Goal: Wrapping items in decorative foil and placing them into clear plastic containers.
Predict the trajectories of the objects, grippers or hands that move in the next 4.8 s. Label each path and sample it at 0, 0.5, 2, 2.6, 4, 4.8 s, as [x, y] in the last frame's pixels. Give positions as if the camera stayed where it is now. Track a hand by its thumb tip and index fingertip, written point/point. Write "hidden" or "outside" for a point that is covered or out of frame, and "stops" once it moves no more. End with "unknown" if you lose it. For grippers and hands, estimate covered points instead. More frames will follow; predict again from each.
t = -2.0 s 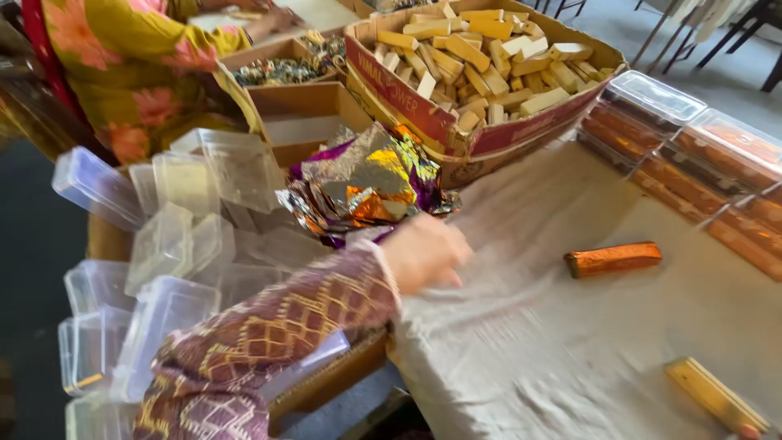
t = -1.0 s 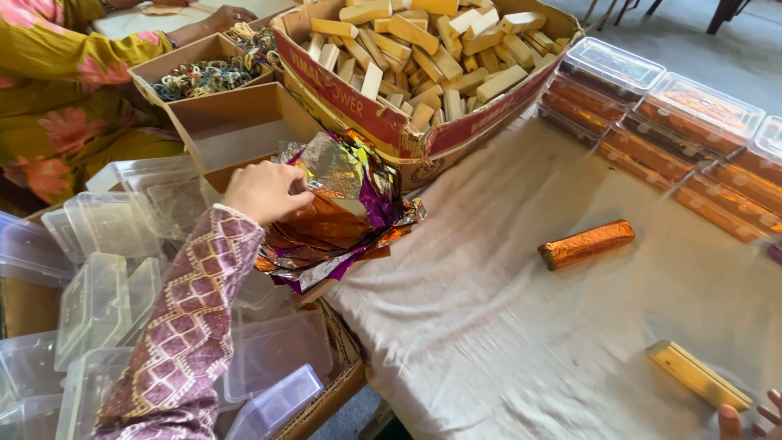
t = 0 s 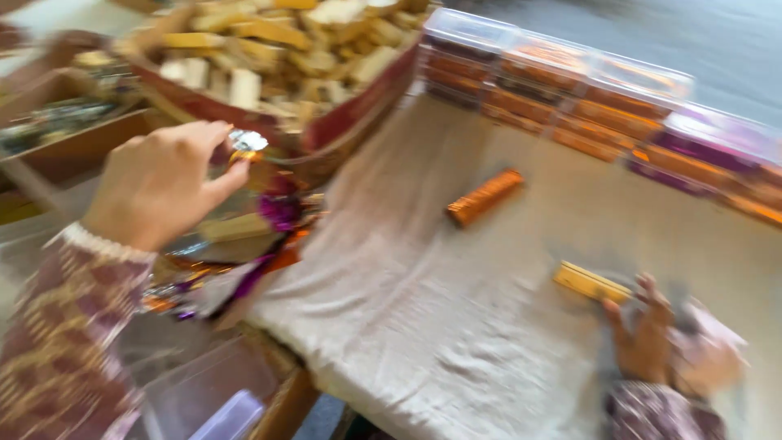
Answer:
orange and silver foil sheet: [232, 165] [457, 182] [575, 209] [576, 240] [599, 234] [614, 241]
small stack of pale wooden pieces: [593, 284] [593, 284] [620, 270] [652, 274] [622, 272] [603, 281]
left hand: [244, 165]/[219, 152] [479, 219]/[463, 206] [602, 245]/[594, 234] [593, 298]/[566, 283] [559, 272]/[566, 260] [568, 277]/[590, 241]
right hand: [605, 306]/[644, 278] [596, 293]/[640, 263] [623, 290]/[641, 268] [646, 294]/[675, 276] [628, 294]/[642, 270] [613, 300]/[625, 273]

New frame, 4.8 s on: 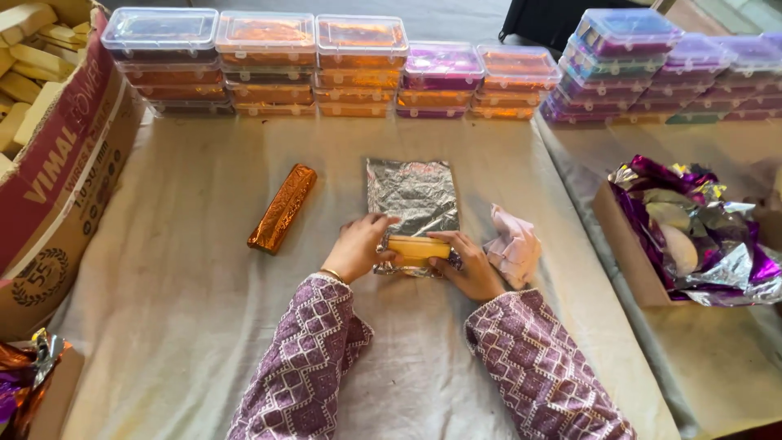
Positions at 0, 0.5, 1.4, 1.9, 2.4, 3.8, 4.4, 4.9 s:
left hand: [394, 257]/[396, 215] [398, 257]/[396, 232] [396, 262]/[388, 225] [415, 273]/[414, 241] [417, 269]/[413, 241] [381, 265]/[396, 224] [413, 268]/[411, 250] [409, 257]/[411, 244]
right hand: [432, 262]/[430, 234] [434, 258]/[435, 227] [438, 252]/[436, 232] [438, 251]/[435, 231] [433, 262]/[434, 233] [439, 251]/[434, 244] [442, 249]/[435, 245] [421, 274]/[430, 254]

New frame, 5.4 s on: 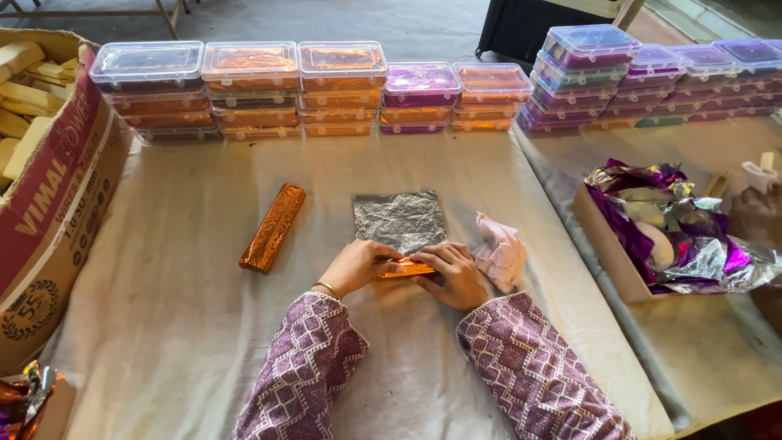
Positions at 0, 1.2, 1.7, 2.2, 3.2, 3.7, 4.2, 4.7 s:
left hand: [402, 268]/[400, 256] [399, 279]/[400, 253] [398, 277]/[400, 239] [402, 275]/[397, 253] [390, 286]/[395, 257] [384, 285]/[381, 237] [367, 274]/[362, 211] [400, 281]/[396, 258]

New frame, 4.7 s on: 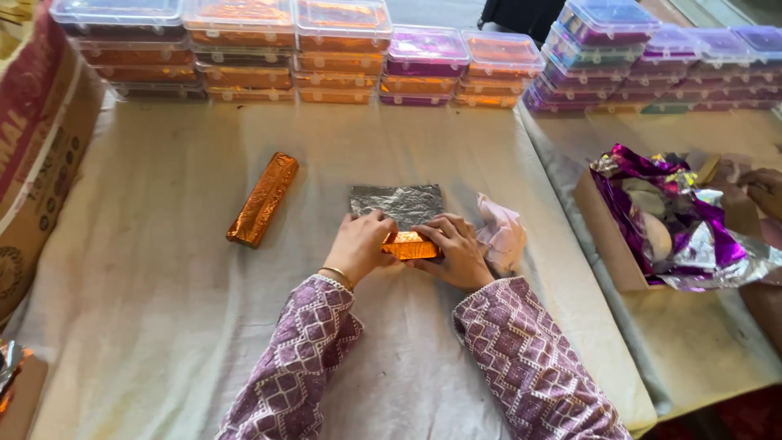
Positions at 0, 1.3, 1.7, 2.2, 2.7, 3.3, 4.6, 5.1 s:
orange and silver foil sheet: [400, 222] [401, 228] [398, 233] [399, 233] [393, 234] [394, 237] [395, 238] [398, 243]
left hand: [396, 261]/[394, 237] [389, 260]/[386, 237] [386, 251]/[378, 229] [384, 242]/[377, 236] [384, 240]/[375, 240] [371, 224]/[363, 210] [392, 234]/[380, 224] [391, 245]/[386, 236]
right hand: [411, 264]/[415, 226] [417, 249]/[423, 229] [426, 243]/[428, 228] [425, 237]/[427, 225] [427, 246]/[412, 227] [415, 255]/[406, 224] [412, 255]/[406, 223] [411, 262]/[415, 214]

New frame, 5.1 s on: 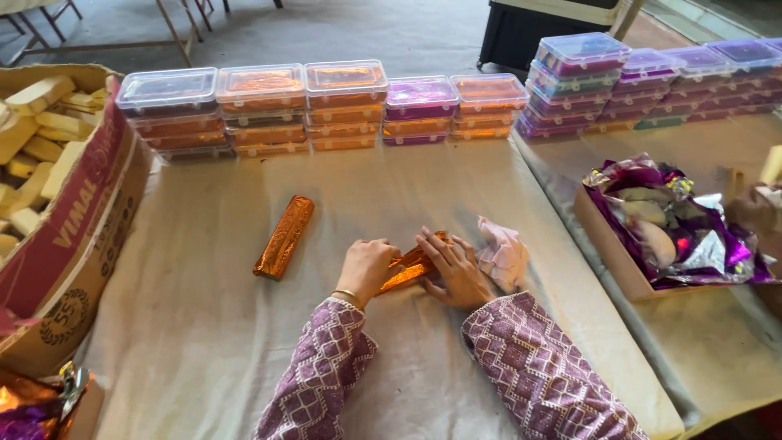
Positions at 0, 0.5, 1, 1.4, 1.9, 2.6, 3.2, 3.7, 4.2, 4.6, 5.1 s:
orange and silver foil sheet: [408, 265] [410, 265] [416, 259] [377, 233] [316, 228] [314, 226] [310, 230] [313, 227] [310, 227] [276, 260] [276, 260]
pale pink cloth: [502, 253] [502, 253] [502, 253] [502, 253] [502, 253] [502, 253] [502, 253] [493, 240] [490, 246] hidden hidden
left hand: [403, 268]/[397, 260] [401, 273]/[397, 263] [408, 275]/[402, 257] [363, 253]/[357, 250] [312, 241]/[300, 241] [315, 236]/[292, 239] [307, 237]/[285, 237] [313, 235]/[290, 232] [311, 233]/[290, 227] [318, 215]/[301, 203] [331, 425]/[315, 405]
right hand: [422, 282]/[421, 236] [426, 274]/[422, 249] [427, 271]/[424, 248] [429, 263]/[437, 233] [428, 260]/[434, 230] [434, 261]/[438, 231] [437, 261]/[438, 232] [478, 244]/[484, 220] [477, 247]/[489, 221] [455, 259]/[446, 243] [459, 282]/[463, 269]

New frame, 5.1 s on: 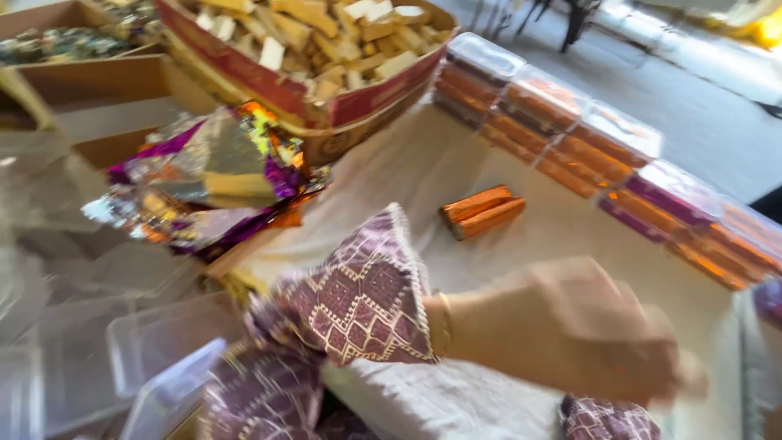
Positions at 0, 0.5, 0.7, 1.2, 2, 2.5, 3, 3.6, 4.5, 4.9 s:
clear plastic hinged container: [174, 391] [174, 391] [184, 382] [460, 281] [638, 298] [642, 281] [624, 270] [624, 266] [626, 261] [617, 268]
pale pink cloth: hidden hidden hidden hidden [673, 319] [676, 320] hidden hidden [610, 309] [612, 317]
left hand: [535, 322]/[538, 299] [237, 354]/[220, 319] [210, 390]/[194, 338] [337, 354]/[374, 273] [568, 330]/[607, 286] [590, 287]/[605, 281] [604, 287]/[612, 287] [594, 287]/[605, 283] [609, 224]/[627, 214] [565, 249]/[573, 225]
right hand: [600, 348]/[613, 342] [546, 366]/[551, 359] [541, 344]/[544, 338] [612, 317]/[617, 311] [665, 330]/[673, 312] [662, 329]/[687, 317] [643, 317]/[664, 303] [639, 314]/[654, 300] [591, 318]/[610, 308] [598, 315]/[612, 317]

